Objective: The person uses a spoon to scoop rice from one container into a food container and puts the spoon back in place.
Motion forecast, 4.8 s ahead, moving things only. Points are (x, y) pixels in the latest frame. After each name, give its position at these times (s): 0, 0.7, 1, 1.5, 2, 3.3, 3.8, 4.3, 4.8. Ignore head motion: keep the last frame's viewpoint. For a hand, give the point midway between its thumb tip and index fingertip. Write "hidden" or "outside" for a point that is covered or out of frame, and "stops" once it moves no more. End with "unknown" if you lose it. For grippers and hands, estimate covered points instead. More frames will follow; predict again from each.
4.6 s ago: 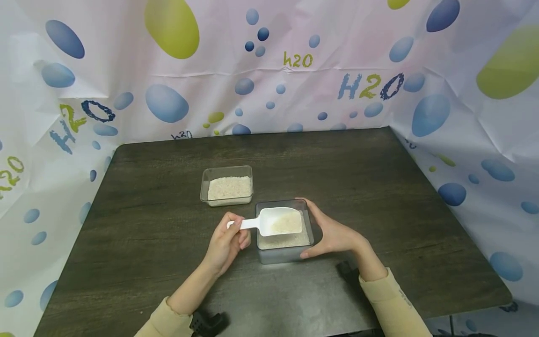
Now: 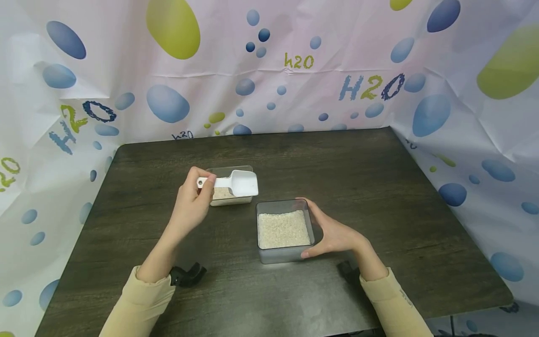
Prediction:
white plastic scoop: (235, 183) (263, 207) (270, 218) (275, 224) (273, 224) (277, 227) (273, 224) (270, 221) (262, 214)
left hand: (213, 179) (241, 196) (260, 212) (270, 221) (265, 219) (253, 221) (246, 222) (242, 224) (233, 217)

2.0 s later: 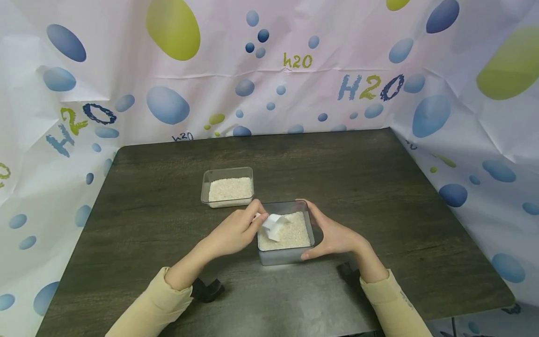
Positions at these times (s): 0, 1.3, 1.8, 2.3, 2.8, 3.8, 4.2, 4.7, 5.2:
white plastic scoop: (273, 225) (277, 227) (273, 224) (270, 221) (262, 214) (213, 182) stops
left hand: (265, 219) (253, 222) (246, 222) (242, 225) (233, 218) (185, 190) (187, 190) (188, 186) (192, 179)

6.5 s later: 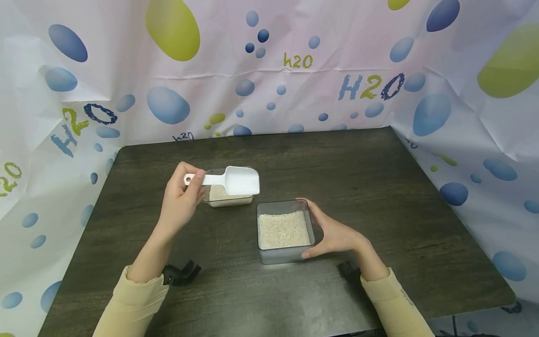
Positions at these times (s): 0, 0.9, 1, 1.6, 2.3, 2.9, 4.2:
white plastic scoop: (230, 180) (273, 220) (276, 221) (273, 225) (274, 229) (275, 228) (260, 212)
left hand: (203, 176) (264, 221) (268, 225) (267, 223) (260, 218) (250, 225) (228, 217)

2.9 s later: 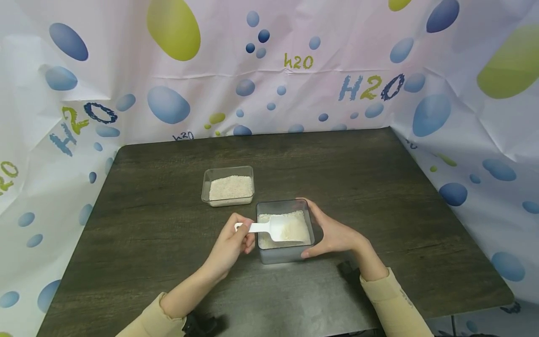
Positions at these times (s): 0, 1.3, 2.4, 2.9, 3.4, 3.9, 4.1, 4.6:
white plastic scoop: (275, 228) (261, 212) (211, 177) (216, 184) (218, 184) (211, 183) (208, 183) (198, 178)
left hand: (250, 225) (228, 217) (184, 187) (193, 189) (197, 183) (191, 180) (189, 179) (179, 173)

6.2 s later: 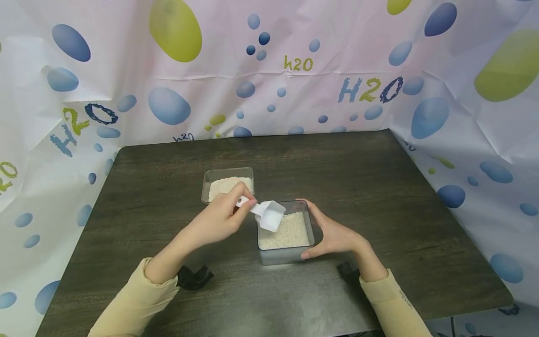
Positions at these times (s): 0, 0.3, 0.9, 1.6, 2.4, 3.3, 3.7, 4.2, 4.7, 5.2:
white plastic scoop: (264, 212) (268, 220) (270, 226) (276, 228) (273, 226) (267, 222) (247, 207) (218, 186) (222, 188) (225, 188)
left hand: (253, 204) (262, 214) (263, 219) (258, 219) (247, 225) (238, 227) (217, 215) (191, 197) (199, 194) (207, 188)

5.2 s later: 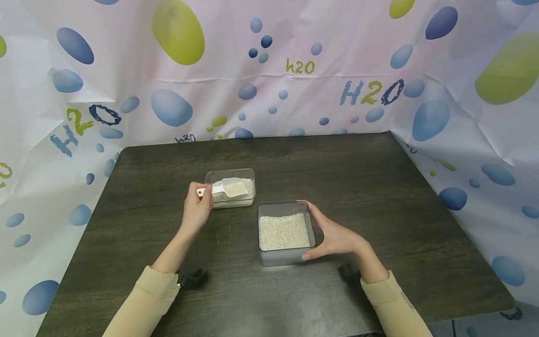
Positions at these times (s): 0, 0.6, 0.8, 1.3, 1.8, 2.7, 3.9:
white plastic scoop: (227, 188) (220, 182) (229, 181) (248, 191) (271, 218) (270, 228) (279, 226)
left hand: (208, 187) (210, 181) (213, 180) (226, 191) (263, 216) (264, 223) (254, 223)

